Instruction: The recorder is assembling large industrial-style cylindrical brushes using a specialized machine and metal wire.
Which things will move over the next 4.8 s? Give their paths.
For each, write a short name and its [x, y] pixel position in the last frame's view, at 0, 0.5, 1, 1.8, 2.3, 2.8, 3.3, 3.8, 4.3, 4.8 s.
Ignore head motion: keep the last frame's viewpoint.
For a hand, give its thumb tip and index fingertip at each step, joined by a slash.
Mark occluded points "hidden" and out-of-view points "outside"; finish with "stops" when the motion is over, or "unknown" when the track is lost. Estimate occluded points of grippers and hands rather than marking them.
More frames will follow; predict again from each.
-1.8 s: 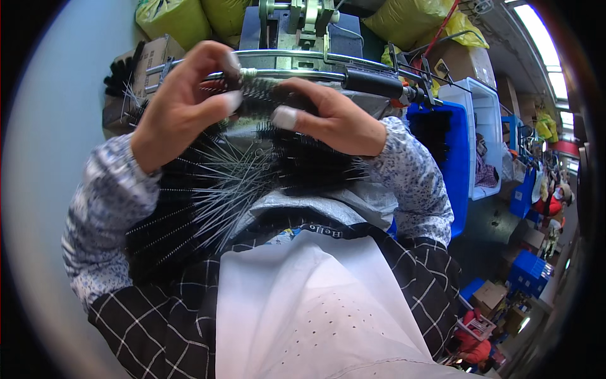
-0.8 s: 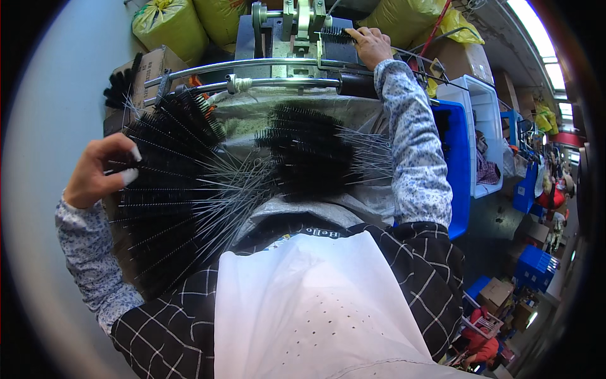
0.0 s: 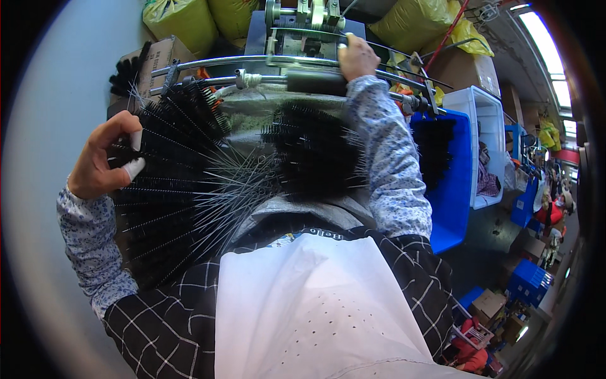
black bristle wire brush: [333, 36] [351, 39] [403, 56] hidden hidden hidden hidden hidden hidden hidden
black bristle wire brush: [175, 169] [141, 160] [191, 121] [382, 58] [378, 48] [388, 48] [322, 31] [367, 42] [410, 58] hidden
black bristle wire brush: hidden hidden hidden hidden hidden [167, 225] [154, 204] [167, 200] [200, 180] [325, 96]
sliding machine carriage with black grip: [316, 82] [334, 83] [377, 91] [377, 91] [377, 91] [378, 91] [298, 79] [355, 85] [377, 91] [377, 91]
left hand: [130, 170]/[135, 135] [67, 152]/[67, 119] [72, 102]/[103, 53] [184, 296]/[193, 250] [156, 258]/[165, 219] [118, 257]/[108, 234] [83, 245]/[63, 222] [88, 238]/[70, 216] [130, 194]/[117, 156] [198, 198]/[197, 130]
right hand: [343, 47]/[349, 40] [356, 49]/[362, 39] [411, 57]/[409, 54] [374, 56]/[372, 43] [369, 51]/[365, 37] [394, 61]/[401, 50] [328, 45]/[335, 35] [374, 54]/[380, 43] [429, 71]/[425, 63] [315, 102]/[307, 81]

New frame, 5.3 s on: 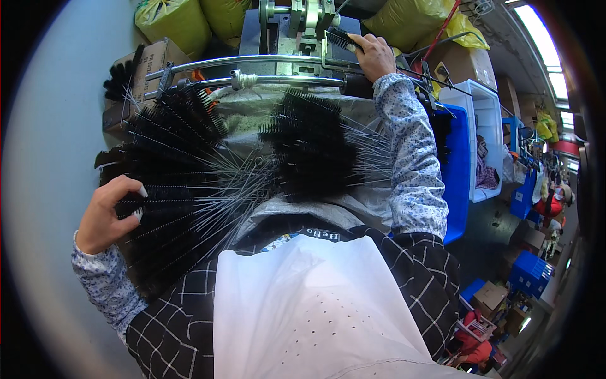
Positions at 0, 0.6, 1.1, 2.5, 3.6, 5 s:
black bristle wire brush: [371, 53] [380, 46] [332, 33] hidden hidden hidden
black bristle wire brush: [185, 200] [136, 207] [119, 205] [281, 126] [374, 50] [341, 34]
black bristle wire brush: hidden hidden hidden hidden [159, 220] [169, 209]
sliding machine carriage with black grip: [369, 87] [369, 87] [319, 80] [372, 87] [372, 87] [328, 81]
left hand: [135, 214]/[139, 192] [39, 235]/[36, 210] [47, 240]/[39, 205] [244, 143]/[240, 113] [93, 252]/[87, 239] [81, 250]/[61, 233]
right hand: [355, 46]/[352, 35] [383, 54]/[396, 35] [344, 45]/[350, 38] [292, 155]/[275, 115] [366, 51]/[361, 37] [355, 48]/[358, 41]

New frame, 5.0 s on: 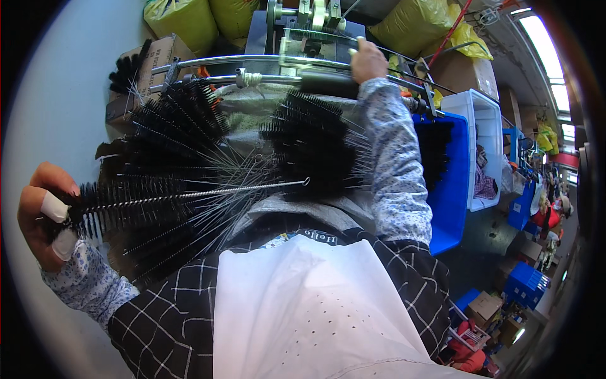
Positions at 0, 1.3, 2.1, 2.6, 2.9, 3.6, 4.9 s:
black bristle wire brush: [166, 198] [379, 60] [375, 47] [380, 47] [312, 32] [389, 49] [359, 203]
black bristle wire brush: hidden hidden [167, 195] [171, 233] [142, 272] [191, 161] [379, 56]
sliding machine carriage with black grip: [329, 83] [373, 91] [373, 91] [368, 90] [295, 79] [374, 90] [374, 90]
left hand: [78, 232]/[59, 215] [145, 231]/[144, 192] [95, 221]/[84, 199] [110, 311]/[102, 304] [73, 327]/[63, 328] [46, 146]/[37, 113] [350, 209]/[371, 192]
right hand: [356, 53]/[360, 46] [368, 58]/[366, 46] [366, 50]/[364, 31] [385, 59]/[391, 48] [327, 43]/[332, 38] [399, 53]/[403, 46] [373, 56]/[367, 43]

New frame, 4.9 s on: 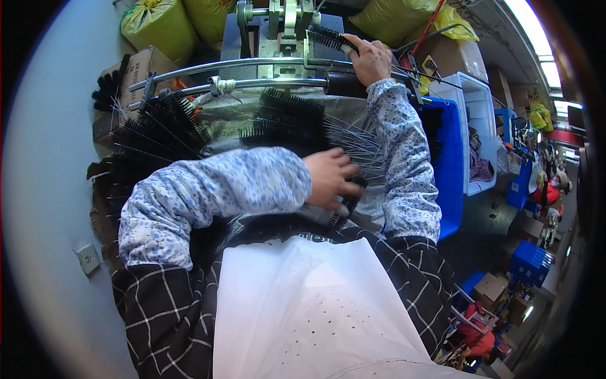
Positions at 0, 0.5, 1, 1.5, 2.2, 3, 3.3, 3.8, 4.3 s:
black bristle wire brush: [348, 201] [341, 187] hidden hidden hidden hidden hidden hidden hidden
black bristle wire brush: [360, 49] [365, 43] [344, 35] [294, 28] [375, 43] hidden hidden hidden hidden
black bristle wire brush: hidden hidden hidden hidden hidden [201, 218] [200, 216] [370, 48] [362, 52]
sliding machine carriage with black grip: [354, 85] [354, 85] [335, 81] [270, 81] [359, 88] stops
left hand: [339, 208]/[360, 190] [325, 215]/[329, 205] [331, 146]/[330, 108] [331, 133]/[329, 112] [306, 157]/[301, 116] [175, 243]/[176, 229] [112, 236]/[101, 201] [200, 303]/[203, 271] [159, 308]/[159, 294]
right hand: [353, 50]/[347, 38] [368, 51]/[376, 32] [355, 47]/[362, 36] [298, 41]/[305, 32] [391, 41]/[392, 36] [264, 201]/[241, 184] [202, 239]/[176, 208] [362, 52]/[358, 35] [360, 54]/[357, 42]

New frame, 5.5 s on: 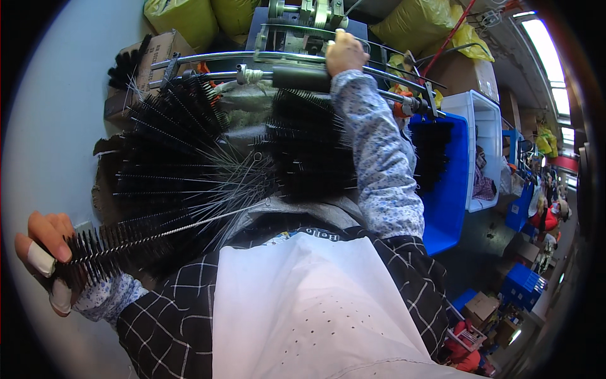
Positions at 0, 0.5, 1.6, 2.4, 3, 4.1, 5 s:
black bristle wire brush: [320, 30] [360, 39] hidden hidden hidden hidden hidden
black bristle wire brush: [151, 237] [154, 230] [368, 69] [379, 47] [376, 44] [401, 54] hidden
black bristle wire brush: hidden hidden hidden [182, 215] [115, 211] [191, 171] [385, 59]
sliding machine carriage with black grip: [303, 79] [347, 86] [379, 92] [379, 92] [365, 88] [376, 92] [376, 92]
left hand: [67, 299]/[50, 260] [49, 255]/[43, 238] [155, 228]/[150, 174] [147, 236]/[144, 209] [41, 252]/[36, 227] [72, 187]/[73, 154] [143, 181]/[135, 156]
right hand: [337, 44]/[341, 39] [379, 57]/[383, 47] [349, 72]/[341, 52] [364, 49]/[358, 32] [381, 56]/[387, 45] [411, 55]/[412, 50] [372, 59]/[372, 44]

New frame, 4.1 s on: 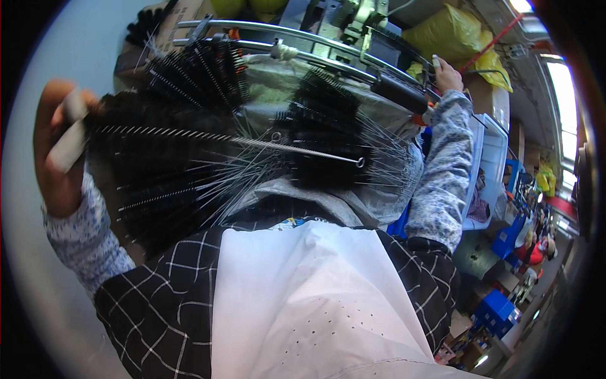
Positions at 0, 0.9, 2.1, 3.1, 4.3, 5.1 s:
black bristle wire brush: [208, 136] [412, 62] [410, 52] [384, 36] hidden hidden
black bristle wire brush: hidden hidden [191, 135] [144, 110] [416, 61] [412, 53]
sliding machine carriage with black grip: [401, 94] [401, 94] [401, 94] [362, 78] [399, 93] [399, 93]
left hand: [69, 137]/[77, 99] [145, 144]/[142, 116] [145, 142]/[159, 113] [73, 117]/[76, 101] [182, 55]/[179, 24] [47, 78]/[50, 76]
right hand: [434, 64]/[435, 59] [400, 60]/[402, 46] [411, 65]/[425, 51] [393, 52]/[402, 44] [401, 62]/[401, 48] [398, 52]/[399, 36]

